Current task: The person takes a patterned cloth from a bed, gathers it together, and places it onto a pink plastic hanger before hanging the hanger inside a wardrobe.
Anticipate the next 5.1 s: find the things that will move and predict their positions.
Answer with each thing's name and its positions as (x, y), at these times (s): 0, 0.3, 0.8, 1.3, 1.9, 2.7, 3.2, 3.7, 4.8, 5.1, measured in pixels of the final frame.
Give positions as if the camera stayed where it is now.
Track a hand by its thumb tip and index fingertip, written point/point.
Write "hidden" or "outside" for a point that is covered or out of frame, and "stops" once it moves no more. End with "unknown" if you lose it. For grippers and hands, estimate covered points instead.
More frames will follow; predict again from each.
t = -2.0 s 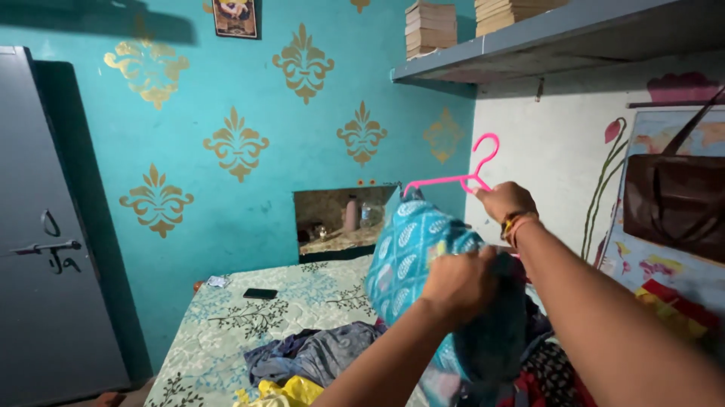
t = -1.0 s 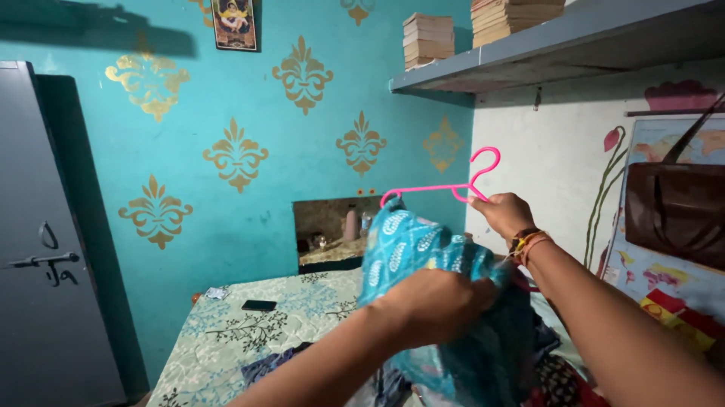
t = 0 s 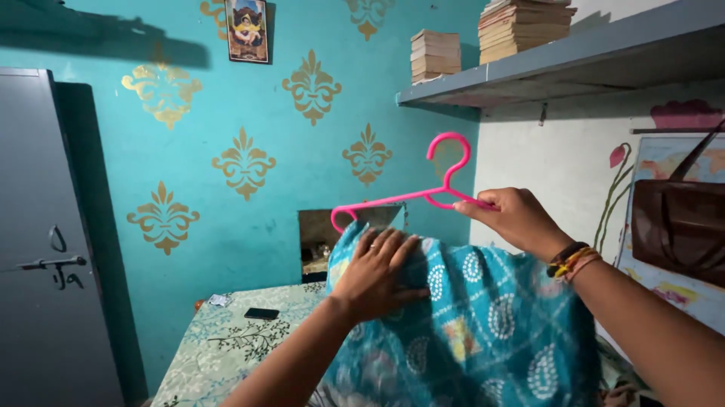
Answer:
teal paisley-patterned cloth: (464, 322) (477, 348) (396, 329) (385, 348) outside hidden hidden hidden hidden hidden
pink plastic hanger: (445, 198) (446, 228) (399, 215) (471, 239) outside hidden hidden hidden hidden hidden
left hand: (429, 296)/(410, 236) (416, 340)/(384, 299) (515, 339)/(494, 293) (533, 374)/(531, 343) (687, 149)/(617, 154) unknown
right hand: (459, 209)/(477, 226) (466, 237)/(487, 248) (418, 226)/(453, 243) (498, 259)/(528, 279) outside unknown

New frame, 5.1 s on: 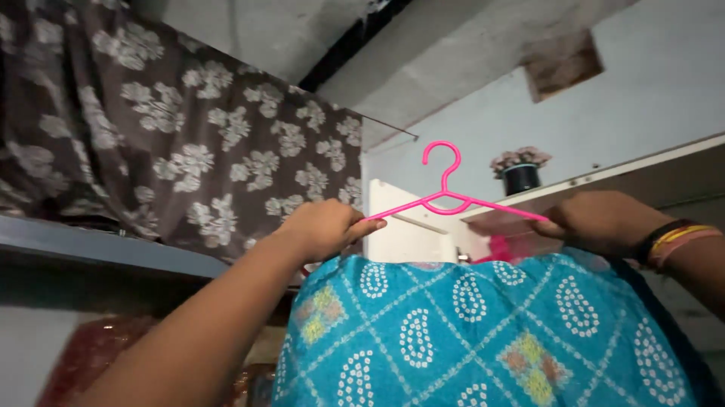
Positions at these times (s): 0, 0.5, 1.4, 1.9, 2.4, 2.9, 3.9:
teal paisley-patterned cloth: (464, 339) (576, 349) outside (602, 298) (717, 288) (721, 282) (658, 241)
pink plastic hanger: (445, 202) (521, 205) (559, 280) (560, 240) (648, 238) (670, 233) (626, 226)
left hand: (382, 226)/(357, 237) (454, 240)/(430, 251) (531, 315)/(509, 324) (491, 295)/(485, 290) (512, 288)/(508, 284) (547, 266)/(536, 257) (565, 246)/(555, 241)
right hand: (535, 228)/(562, 238) (653, 222)/(696, 236) (636, 283)/(636, 270) (638, 224)/(651, 225) outside outside (668, 196)/(676, 189)

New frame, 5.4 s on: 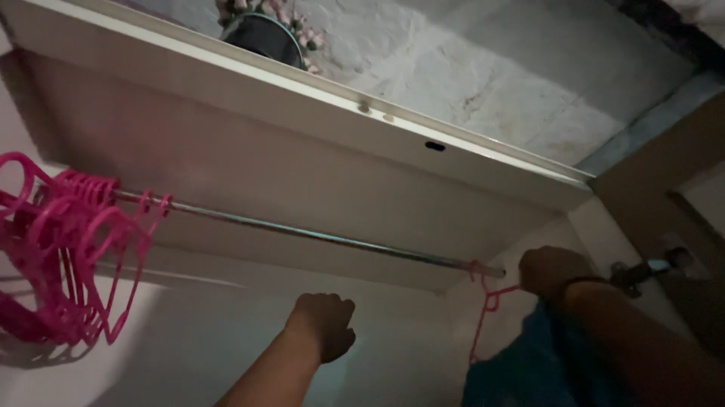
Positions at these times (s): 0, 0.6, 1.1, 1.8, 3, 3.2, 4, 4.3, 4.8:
teal paisley-patterned cloth: (544, 367) (569, 377) stops
pink plastic hanger: (142, 254) (142, 254) (145, 240) (172, 254) (318, 249) (325, 238) (278, 319) (236, 335) hidden
left hand: (348, 332)/(337, 319) (238, 356)/(225, 348) (171, 361)/(162, 353) (59, 281)/(108, 255) (74, 259)/(65, 227) (110, 275)/(99, 250) outside outside unknown
right hand: (524, 280)/(536, 286) (254, 232)/(270, 207) (111, 274)/(129, 235) (258, 245)/(265, 243) (363, 213)/(365, 219) (381, 201)/(381, 208) (494, 326)/(466, 351) (505, 343)/(472, 363) (549, 387)/outside

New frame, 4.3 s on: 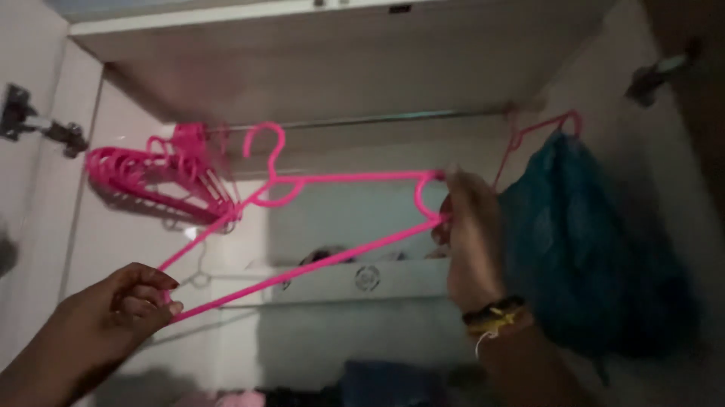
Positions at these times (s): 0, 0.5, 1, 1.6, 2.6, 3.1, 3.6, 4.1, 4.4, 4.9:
pink plastic hanger: (283, 198) outside hidden hidden hidden hidden hidden hidden hidden hidden
right hand: (453, 170)/(439, 188) (313, 197)/(294, 224) unknown

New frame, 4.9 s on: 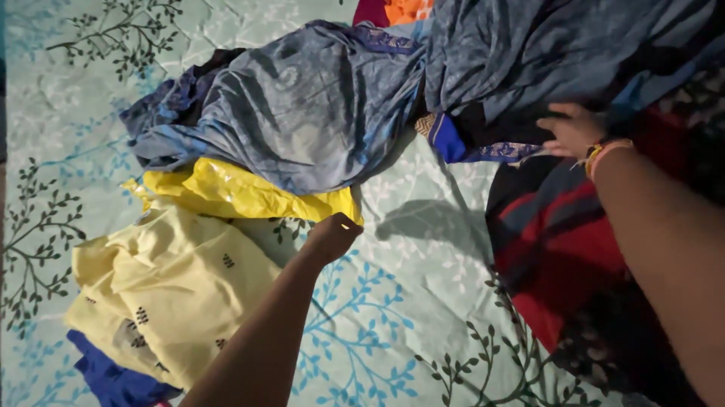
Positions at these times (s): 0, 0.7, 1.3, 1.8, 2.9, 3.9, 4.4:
blue-grey patterned saree: (425, 79) (425, 79) (425, 79) (425, 79) (446, 60) (375, 216) outside
royal blue and magenta cloth: (444, 137) (430, 128) (435, 148) (446, 169) (417, 167) stops
left hand: (360, 230)/(352, 230) (373, 263)/(335, 224) (370, 272)/(341, 228) (348, 326)/(333, 303) (341, 242)/(333, 231) (324, 196)/(312, 168) (229, 284)/(233, 246)
right hand: (543, 125)/(549, 107) (419, 146)/(432, 103) (433, 189)/(436, 177) (450, 227)/(459, 215) (457, 99)/(469, 90) (376, 339)/(355, 272) unknown

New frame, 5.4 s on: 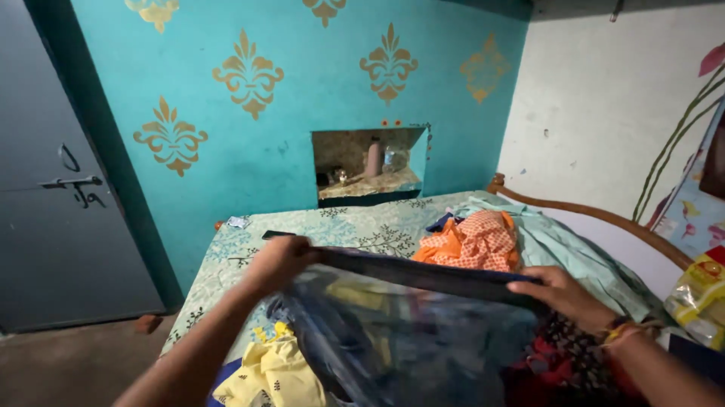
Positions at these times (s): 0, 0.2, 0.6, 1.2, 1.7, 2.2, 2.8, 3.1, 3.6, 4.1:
blue-grey patterned saree: (402, 328) (394, 330) (386, 330) outside outside outside outside outside outside outside
left hand: (314, 254)/(309, 252) (244, 246)/(242, 244) (124, 254)/(113, 262) (151, 402)/(145, 402) outside outside outside outside outside outside
right hand: (516, 287)/(516, 291) (564, 286)/(569, 284) (654, 281)/(660, 275) (616, 353)/(617, 349) outside outside outside outside outside outside

